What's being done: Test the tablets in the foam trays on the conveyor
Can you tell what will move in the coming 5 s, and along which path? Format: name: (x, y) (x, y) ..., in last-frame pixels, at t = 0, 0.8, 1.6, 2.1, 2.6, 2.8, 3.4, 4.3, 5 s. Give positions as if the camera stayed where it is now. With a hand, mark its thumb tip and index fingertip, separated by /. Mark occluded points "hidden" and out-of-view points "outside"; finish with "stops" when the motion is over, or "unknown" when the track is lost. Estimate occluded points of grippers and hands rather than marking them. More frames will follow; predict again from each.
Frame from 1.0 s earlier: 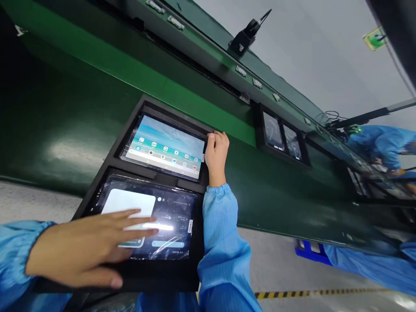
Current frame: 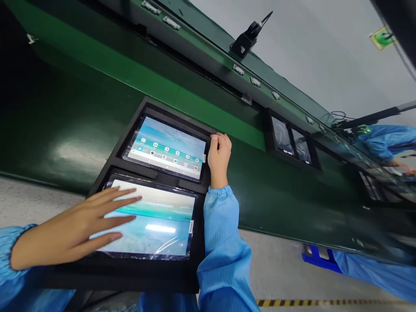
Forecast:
black tablet with screen film: (146, 221) (146, 221) (146, 221) (146, 221) (146, 221) (146, 221) (138, 248) (137, 249) (144, 228)
left hand: (116, 235)/(138, 221) (126, 186)/(137, 177) (124, 184)/(136, 176) (122, 185)/(135, 177) (127, 185)/(137, 178) (128, 186)/(139, 179) (144, 159)/(155, 159) (176, 156)/(184, 151) (116, 160)/(134, 149)
right hand: (216, 136)/(209, 137) (173, 199)/(168, 186) (160, 265)/(153, 241) (147, 247)/(140, 223) (163, 197)/(166, 188) (165, 196)/(168, 198) (174, 246)/(179, 232) (172, 246)/(176, 232) (170, 194)/(169, 203)

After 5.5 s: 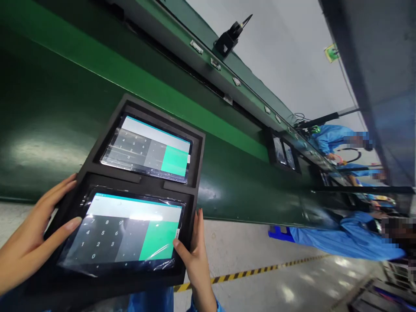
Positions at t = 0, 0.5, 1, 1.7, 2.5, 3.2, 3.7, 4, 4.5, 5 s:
right hand: (178, 233)/(200, 210) (175, 236)/(199, 211) (179, 239)/(202, 212) (172, 241)/(197, 210) (192, 156)/(211, 137) (185, 161)/(209, 139) (187, 161)/(207, 139) (186, 164)/(206, 139) (183, 164)/(206, 138) (191, 169)/(201, 152)

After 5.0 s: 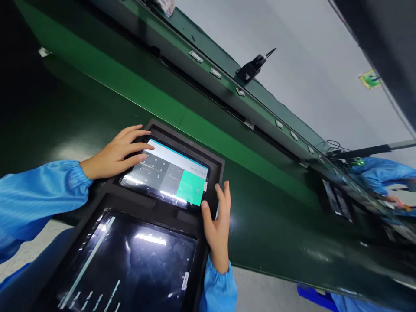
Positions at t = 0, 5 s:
black foam tray with two tablets: (153, 208) (291, 159)
right hand: (206, 201)/(218, 183) (219, 149)/(197, 153)

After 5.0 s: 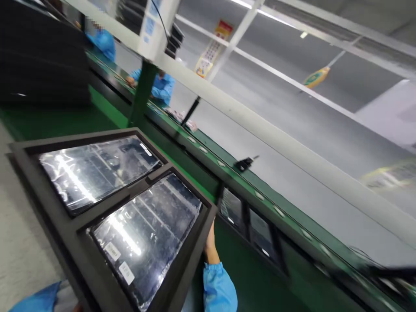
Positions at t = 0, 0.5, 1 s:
black foam tray with two tablets: (120, 201) (124, 198) (130, 194)
right hand: (211, 215)/(196, 216) (215, 237)/(209, 229) (196, 216)/(198, 220)

